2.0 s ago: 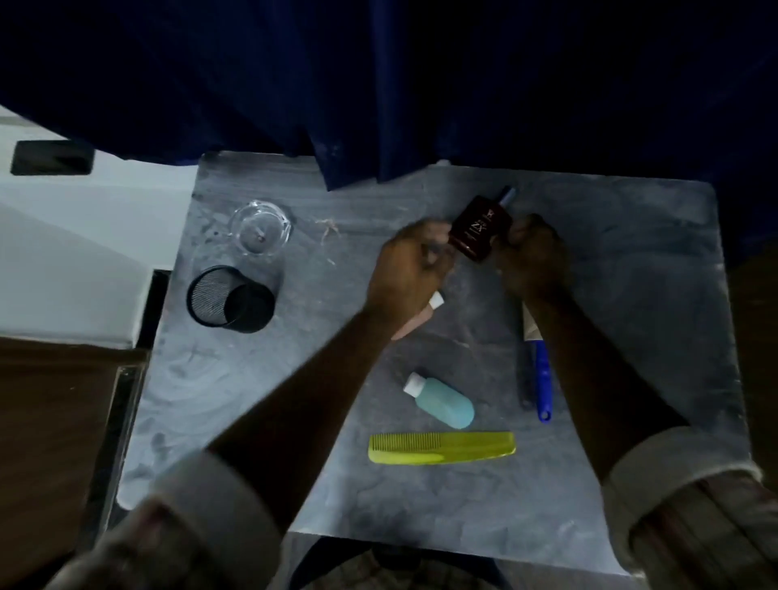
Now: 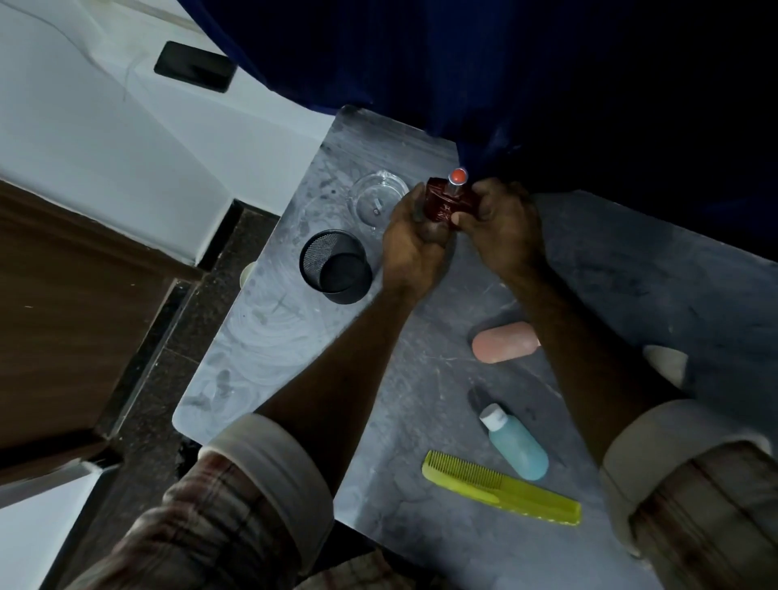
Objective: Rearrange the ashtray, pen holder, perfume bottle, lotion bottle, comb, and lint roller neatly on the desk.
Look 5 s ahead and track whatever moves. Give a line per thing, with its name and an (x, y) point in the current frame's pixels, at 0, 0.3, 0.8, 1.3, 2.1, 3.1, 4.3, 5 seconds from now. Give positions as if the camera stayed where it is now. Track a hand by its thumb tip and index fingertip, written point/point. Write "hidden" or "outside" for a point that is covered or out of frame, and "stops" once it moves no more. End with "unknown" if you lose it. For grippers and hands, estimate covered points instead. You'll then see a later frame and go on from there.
pink lotion bottle: (508, 342) (508, 342) (498, 326) (463, 269) (428, 247) stops
light blue lotion bottle: (517, 444) (517, 444) (517, 444) (517, 444) (517, 444) (517, 444) (513, 430) (414, 281)
left hand: (426, 216)/(451, 207) (495, 291)/(491, 279) (512, 318)/(500, 313) (435, 270)/(452, 268) (425, 271)/(413, 232) (425, 273)/(415, 234) (495, 416)/(484, 402) (408, 317)/(390, 290)
right hand: (457, 216)/(472, 194) (546, 296)/(553, 289) (527, 352)/(527, 329) (458, 281)/(463, 264) (426, 261)/(430, 229) (428, 260)/(430, 233) (507, 461)/(522, 421) (409, 296)/(423, 261)

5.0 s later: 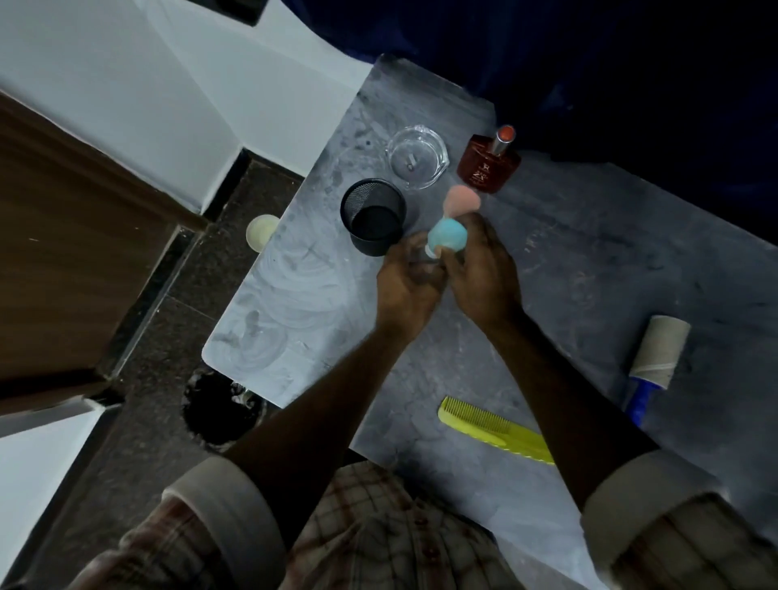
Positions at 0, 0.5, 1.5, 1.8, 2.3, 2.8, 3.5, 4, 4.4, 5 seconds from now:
light blue lotion bottle: (446, 237) (440, 250) stops
yellow comb: (500, 432) (500, 432) (500, 432) (500, 432) (500, 432) (504, 434) (515, 332) (495, 257) (497, 250) (496, 244)
left hand: (438, 271)/(421, 244) (427, 284)/(414, 252) (445, 286)/(419, 252) (440, 287)/(415, 253) (426, 320)/(426, 295) (465, 440)/(476, 407) (479, 371)/(480, 361) (475, 315)/(464, 296) (477, 309)/(464, 284) (479, 301)/(465, 283)
right hand: (444, 250)/(459, 217) (437, 264)/(448, 238) (433, 262)/(443, 236) (432, 262)/(442, 236) (484, 290)/(492, 259) (552, 412)/(552, 388) (537, 335)/(551, 324) (510, 260)/(520, 246) (509, 250)/(525, 225) (511, 239)/(532, 208)

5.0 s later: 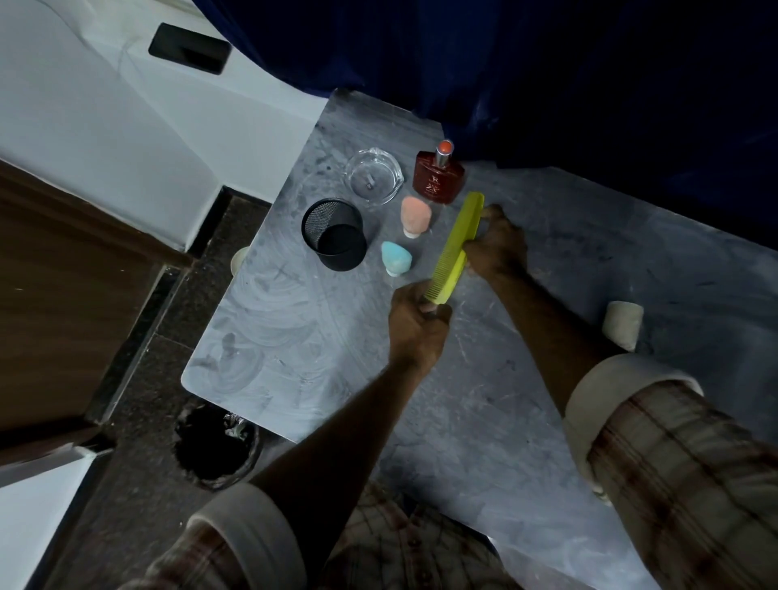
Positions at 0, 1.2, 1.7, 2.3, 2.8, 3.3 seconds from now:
lint roller with blue handle: (620, 339) (620, 339) (617, 367) (511, 299) (489, 268) (492, 272)
left hand: (442, 303)/(429, 288) (461, 320)/(466, 298) (569, 405)/(565, 380) (499, 354)/(494, 324) (474, 318)/(474, 290) (479, 311)/(470, 281)
right hand: (467, 244)/(484, 213) (532, 274)/(568, 246) (613, 388)/(623, 395) (497, 324)/(500, 326) (475, 290)/(481, 293) (477, 285)/(487, 292)

